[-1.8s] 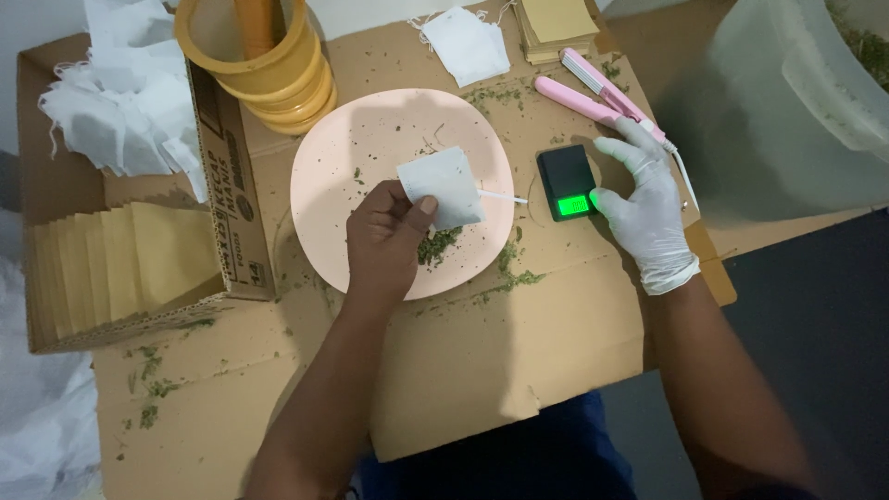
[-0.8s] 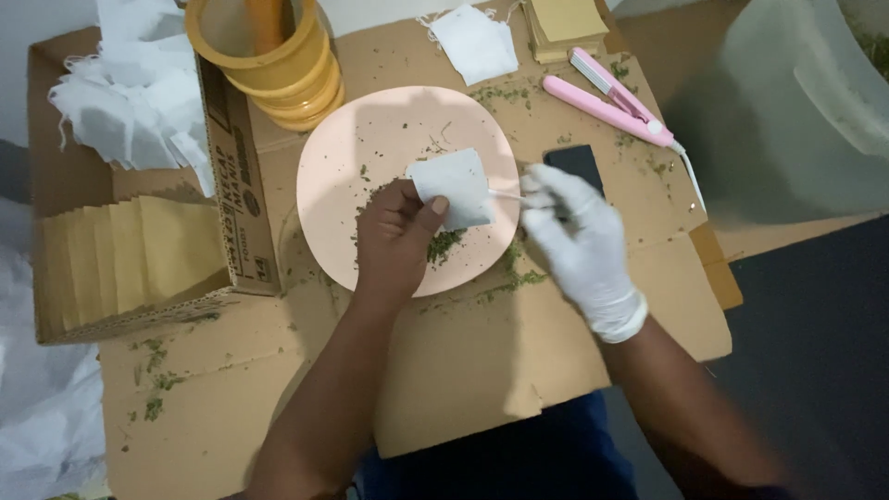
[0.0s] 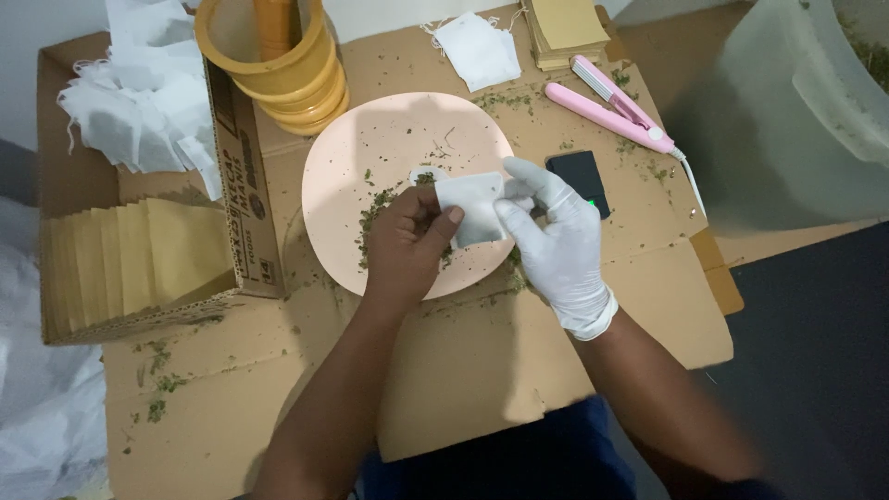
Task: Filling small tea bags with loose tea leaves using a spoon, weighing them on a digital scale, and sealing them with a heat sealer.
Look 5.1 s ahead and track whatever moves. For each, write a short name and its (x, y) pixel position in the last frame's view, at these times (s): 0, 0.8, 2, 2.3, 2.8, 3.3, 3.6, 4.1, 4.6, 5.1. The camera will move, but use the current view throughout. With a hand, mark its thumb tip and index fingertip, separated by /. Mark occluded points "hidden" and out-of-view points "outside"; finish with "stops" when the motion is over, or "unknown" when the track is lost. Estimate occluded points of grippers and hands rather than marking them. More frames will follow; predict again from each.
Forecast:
white filled tea bag: (472, 208) (584, 164) stops
right hand: (495, 204)/(511, 163) (605, 160)/(619, 118) (611, 155)/(614, 125) (618, 153)/(620, 125) (623, 152)/(623, 124) (622, 152)/(623, 125) (623, 152)/(624, 125) (620, 150)/(623, 125) (588, 151)/(599, 127) (607, 144)/(603, 120)

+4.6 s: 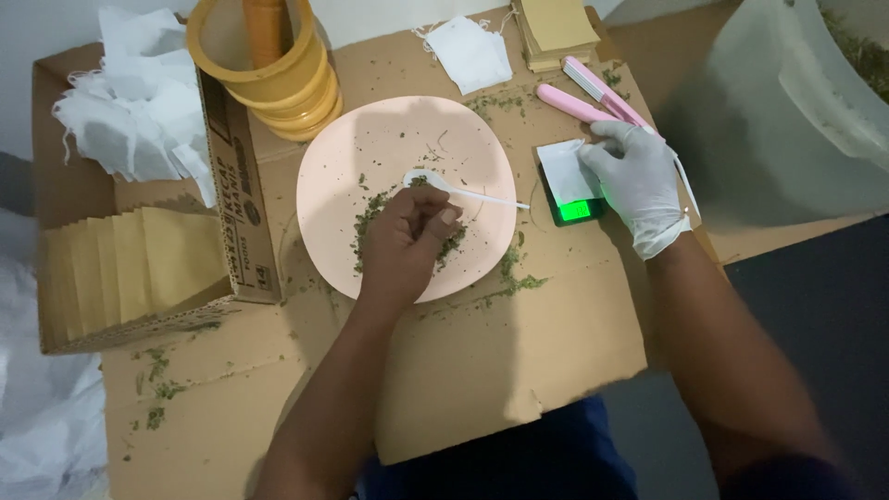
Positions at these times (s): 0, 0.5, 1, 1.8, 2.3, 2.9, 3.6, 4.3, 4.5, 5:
white filled tea bag: (568, 172) (572, 168) (451, 196) (408, 194) (402, 195) (377, 187) (388, 192) stops
pink heat sealer: (597, 103) (597, 103) (597, 103) (591, 97) (458, 144) (398, 172) (407, 174) stops
left hand: (448, 213)/(446, 201) (448, 210)/(446, 199) (456, 210)/(440, 171) (390, 186)/(397, 189) (379, 184)/(393, 179) (346, 174)/(356, 162) (365, 178)/(362, 164) (372, 181)/(366, 161) stops
right hand: (581, 150)/(592, 126) (598, 143)/(595, 120) (473, 184)/(485, 133) (610, 119)/(606, 104) (481, 181)/(470, 99) (415, 203)/(413, 144) (422, 200)/(419, 152) stops

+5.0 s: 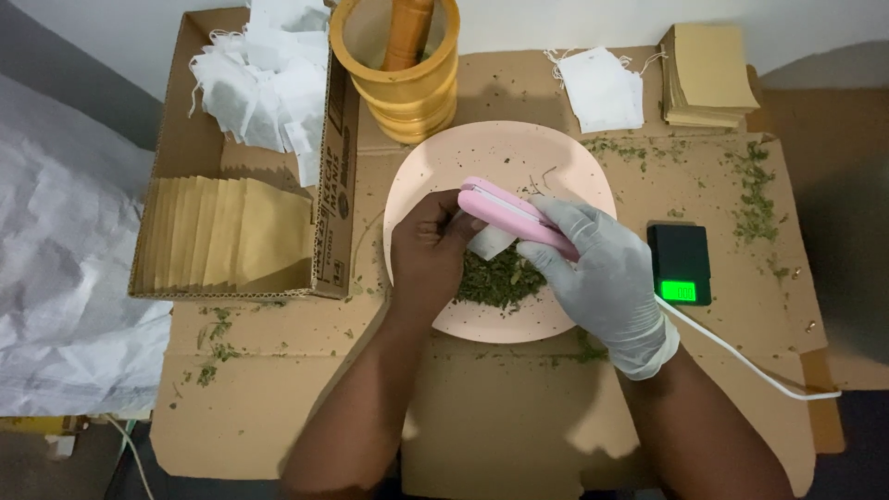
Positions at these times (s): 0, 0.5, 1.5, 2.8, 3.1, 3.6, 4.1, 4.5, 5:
right hand: (523, 237)/(537, 199) (528, 234)/(542, 201) (534, 232)/(548, 194) stops

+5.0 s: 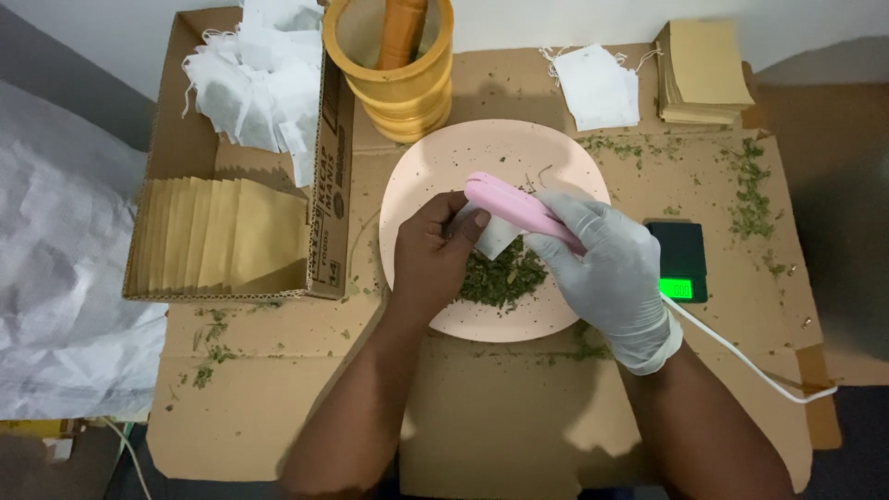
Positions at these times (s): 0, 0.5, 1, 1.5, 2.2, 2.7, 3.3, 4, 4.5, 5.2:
white filled tea bag: (495, 228) (493, 229) (493, 228) (494, 229) (494, 229) (490, 215) (442, 260) (429, 319) (430, 322) (427, 327)
pink heat sealer: (525, 211) (524, 212) (525, 212) (524, 212) (524, 214) (641, 151) (705, 178) (696, 190) (714, 216) (714, 216)
left hand: (480, 210)/(479, 192) (480, 210)/(477, 190) (482, 210)/(476, 190) (481, 205)/(478, 190) (483, 209)/(480, 192) (472, 211)/(473, 197) (428, 254)/(437, 257) (414, 325)/(408, 321) (424, 325)/(407, 340) (410, 321)/(401, 301)
right hand: (530, 228)/(544, 191) (530, 227)/(544, 189) (532, 230)/(544, 189) (529, 228)/(545, 194) (530, 231)/(543, 193) (629, 170)/(643, 142) (703, 196)/(720, 199) (655, 189)/(693, 163) (675, 157)/(722, 141) (709, 125)/(701, 112)

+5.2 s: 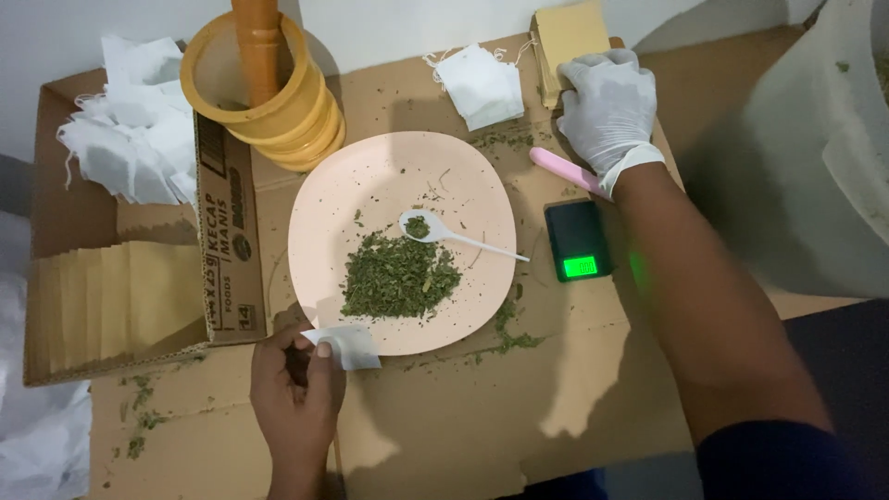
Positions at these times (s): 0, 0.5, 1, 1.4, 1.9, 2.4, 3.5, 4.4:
brown paper envelope: (574, 43) (554, 49) (510, 180) (383, 312) (368, 297) (378, 238) (335, 249) (358, 262)
left hand: (319, 347)/(309, 329) (280, 341)/(271, 323) (300, 331)/(285, 310) (322, 344)/(291, 281) (292, 337)/(262, 299) (397, 296)/(360, 205) (342, 278)/(312, 206) (343, 317)/(331, 224)
right hand: (575, 97)/(565, 87) (547, 112)/(548, 95) (497, 188)/(490, 180) (425, 309)/(425, 284) (431, 295)/(435, 252) (403, 246)/(406, 199) (358, 257)/(361, 230) (405, 249)/(373, 256)

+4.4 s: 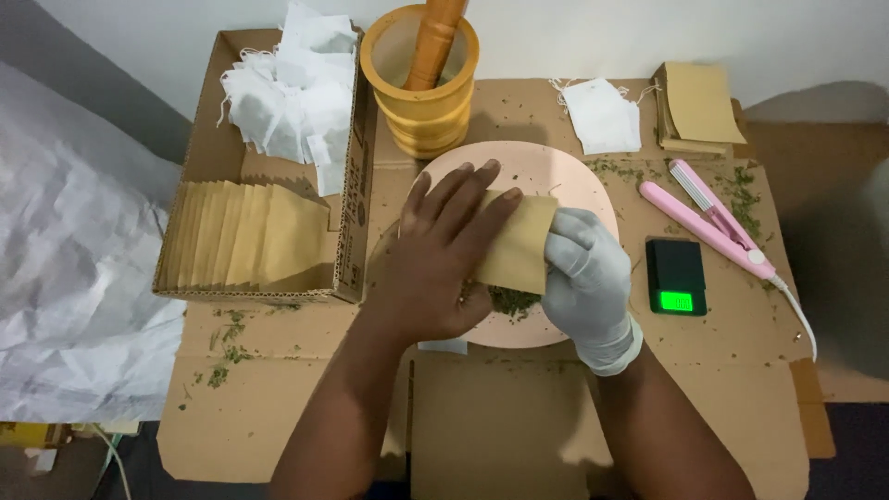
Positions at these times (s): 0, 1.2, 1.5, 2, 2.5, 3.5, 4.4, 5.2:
brown paper envelope: (503, 242) (517, 242) (514, 239) (513, 239) (510, 234) (490, 222) (497, 231) (490, 252)
left hand: (483, 288)/(516, 197) (454, 254)/(504, 208) (459, 230)/(502, 201) (467, 224)/(500, 199) (473, 225)/(498, 197) (449, 235)/(495, 182) (456, 218)/(469, 183) (440, 223)/(455, 196)
right hand: (557, 240)/(530, 238) (540, 245)/(534, 225) (534, 249)/(531, 223) (530, 251)/(529, 221) (530, 245)/(533, 216) (566, 219)/(551, 195) (544, 228)/(550, 182) (537, 234)/(539, 206)

